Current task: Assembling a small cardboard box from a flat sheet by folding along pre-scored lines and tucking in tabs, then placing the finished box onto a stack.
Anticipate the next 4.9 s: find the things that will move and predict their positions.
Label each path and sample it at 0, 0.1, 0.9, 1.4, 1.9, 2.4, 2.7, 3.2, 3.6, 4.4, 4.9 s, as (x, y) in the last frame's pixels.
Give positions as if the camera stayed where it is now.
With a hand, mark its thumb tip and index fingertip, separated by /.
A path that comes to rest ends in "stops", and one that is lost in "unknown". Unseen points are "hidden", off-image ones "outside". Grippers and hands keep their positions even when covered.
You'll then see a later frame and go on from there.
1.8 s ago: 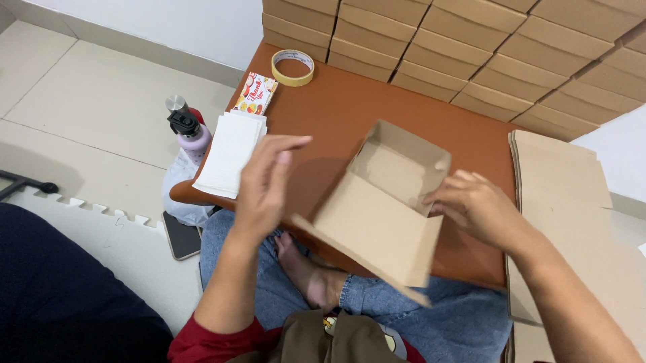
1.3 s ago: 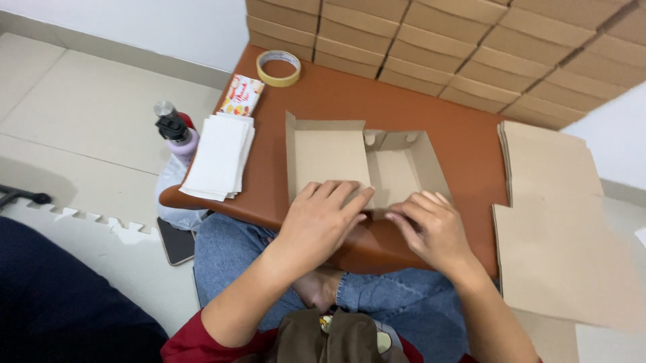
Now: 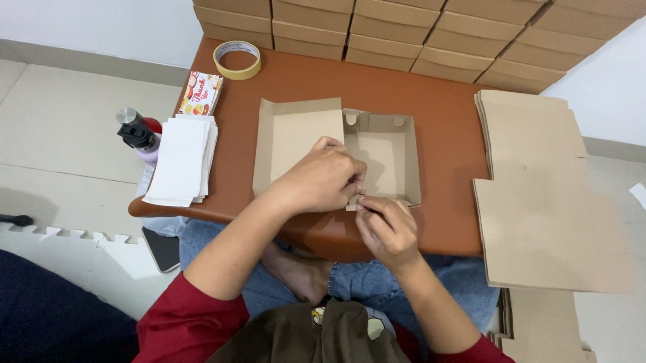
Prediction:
small brown cardboard box with lid: (341, 153) (342, 153) (344, 145) (339, 152) (339, 159) (338, 159) (342, 156) (349, 158) (349, 159) (350, 166) (354, 166)
left hand: (356, 187)/(351, 189) (356, 187)/(351, 188) (350, 206)/(354, 184) (350, 187)/(355, 183) (356, 205)/(362, 184) (360, 194)/(363, 195) (361, 189)/(363, 189) (321, 239)/(328, 193) (285, 221)/(289, 216) (292, 216)/(294, 211) (306, 212)/(306, 211)
right hand: (362, 203)/(362, 216) (364, 200)/(363, 215) (367, 194)/(366, 205) (369, 200)/(366, 195) (376, 192)/(365, 194) (375, 195)/(363, 188) (377, 193)/(367, 196) (378, 202)/(375, 202) (376, 204)/(382, 181) (317, 217)/(317, 230) (321, 216)/(321, 228)

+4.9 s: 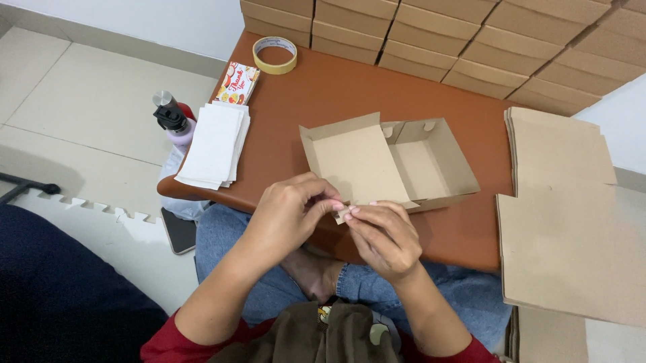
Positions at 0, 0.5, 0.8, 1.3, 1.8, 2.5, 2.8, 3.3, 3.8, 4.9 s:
small brown cardboard box with lid: (387, 166) (388, 166) (389, 162) (388, 160) (394, 176) (415, 155) (415, 154) (414, 149) (411, 148) (408, 151)
left hand: (335, 207)/(335, 206) (342, 212)/(342, 210) (346, 229)/(345, 205) (360, 226)/(365, 196) (330, 223)/(331, 216) (400, 210)/(400, 212) (401, 214)/(400, 214) (414, 217)/(410, 222) (413, 218)/(408, 225) (417, 223)/(419, 219)
right hand: (349, 213)/(348, 224) (350, 208)/(349, 218) (360, 217)/(360, 221) (363, 217)/(360, 221) (468, 245)/(446, 246) (419, 234)/(423, 233) (434, 218)/(442, 225) (432, 220)/(432, 218) (429, 224)/(428, 220) (440, 217)/(431, 217)

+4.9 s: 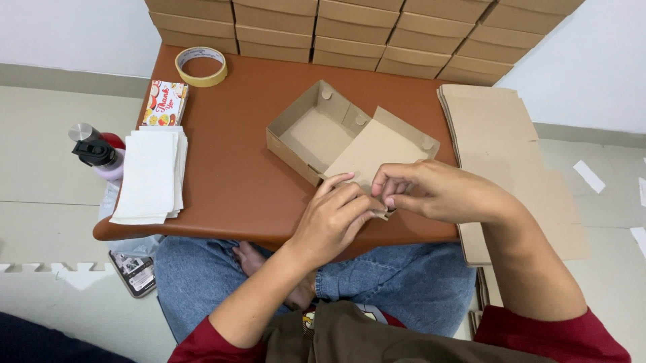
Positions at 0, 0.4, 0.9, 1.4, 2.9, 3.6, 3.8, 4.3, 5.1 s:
small brown cardboard box with lid: (353, 144) (350, 142) (341, 143) (335, 135) (346, 133) (346, 133) (346, 133) (346, 133) (333, 140)
white paper slip: (147, 174) (147, 174) (147, 174) (147, 174) (230, 193) (326, 170) (330, 169) (327, 174) (325, 175)
left hand: (375, 212)/(376, 208) (381, 210)/(378, 205) (349, 182)/(337, 162) (313, 194)/(319, 190) (184, 185)/(194, 182) (297, 146)/(301, 154) (299, 146)/(312, 147) (300, 174)/(294, 166) (290, 106)/(284, 112)
right hand: (395, 202)/(387, 204) (393, 201)/(386, 203) (420, 185)/(418, 182) (347, 218)/(344, 185) (287, 192)/(275, 193) (344, 157)/(351, 170) (354, 156)/(359, 164) (348, 213)/(349, 201) (372, 119)/(375, 117)

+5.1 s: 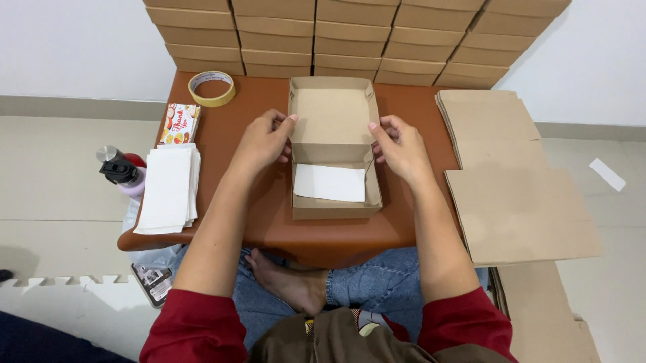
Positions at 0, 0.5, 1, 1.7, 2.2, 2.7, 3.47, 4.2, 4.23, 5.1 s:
small brown cardboard box with lid: (334, 149) (333, 146) (338, 170) (336, 180) (334, 179) (331, 180) (330, 173) outside outside outside
left hand: (293, 119)/(288, 125) (282, 131)/(289, 132) (280, 156)/(286, 140) (292, 220)/(293, 175) (290, 214)/(298, 192) (290, 208)/(297, 193) (295, 205)/(284, 180) outside outside outside
right hand: (372, 126)/(376, 125) (378, 142)/(378, 132) (380, 158)/(378, 141) (378, 220)/(378, 170) (376, 209)/(371, 185) (376, 209)/(371, 186) (369, 211)/(374, 185) outside outside outside

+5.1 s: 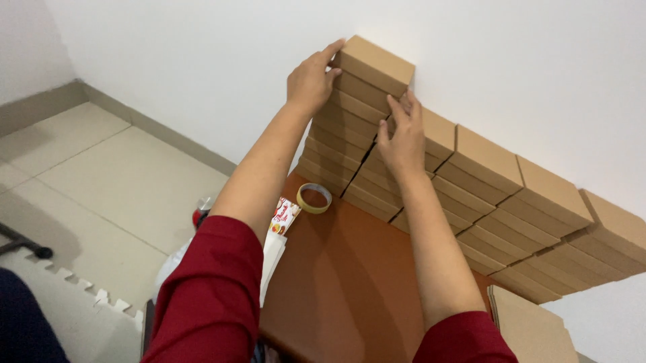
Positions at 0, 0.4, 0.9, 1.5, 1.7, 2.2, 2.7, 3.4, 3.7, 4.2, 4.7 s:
small brown cardboard box with lid: (371, 71) (357, 96) hidden hidden hidden hidden hidden hidden hidden hidden hidden
flat die-cut cardboard sheet: (535, 335) (535, 335) (535, 335) (535, 335) (535, 335) outside outside outside (435, 335) (375, 324) (394, 329)
left hand: (335, 70)/(341, 42) (340, 236)/(339, 214) (377, 345)/(379, 310) outside outside outside outside outside/(459, 350) outside/(392, 343) outside outside
right hand: (384, 123)/(390, 98) (380, 281)/(383, 258) (386, 347)/(397, 318) outside outside outside outside outside outside/(403, 359) outside/(413, 354) outside

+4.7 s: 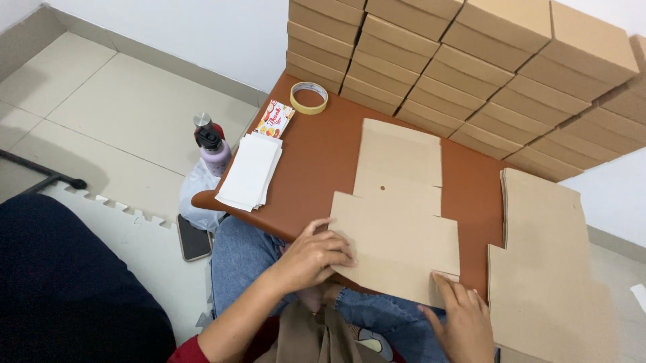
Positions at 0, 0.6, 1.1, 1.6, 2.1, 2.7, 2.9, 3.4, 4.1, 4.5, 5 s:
flat die-cut cardboard sheet: (398, 209) (396, 197) (396, 197) (396, 203) (400, 229) (396, 222) (398, 223) (390, 229) (383, 230) stops
left hand: (334, 268)/(352, 266) (349, 220)/(344, 207) (343, 218)/(350, 212) (352, 276)/(350, 219) (339, 222)/(333, 211) (344, 213)/(337, 192) (345, 212)/(340, 195) (375, 211)/(371, 174) (387, 239)/(390, 206) (387, 239)/(391, 206) (388, 237)/(396, 211)
right hand: (417, 306)/(437, 277) (425, 251)/(454, 240) (348, 265)/(371, 234) (397, 278)/(415, 237) (451, 271)/(468, 256) (386, 270)/(400, 242) (330, 258)/(347, 224) (391, 261)/(411, 237) (426, 262)/(452, 241) (417, 246)/(426, 227) (413, 205)/(424, 190)

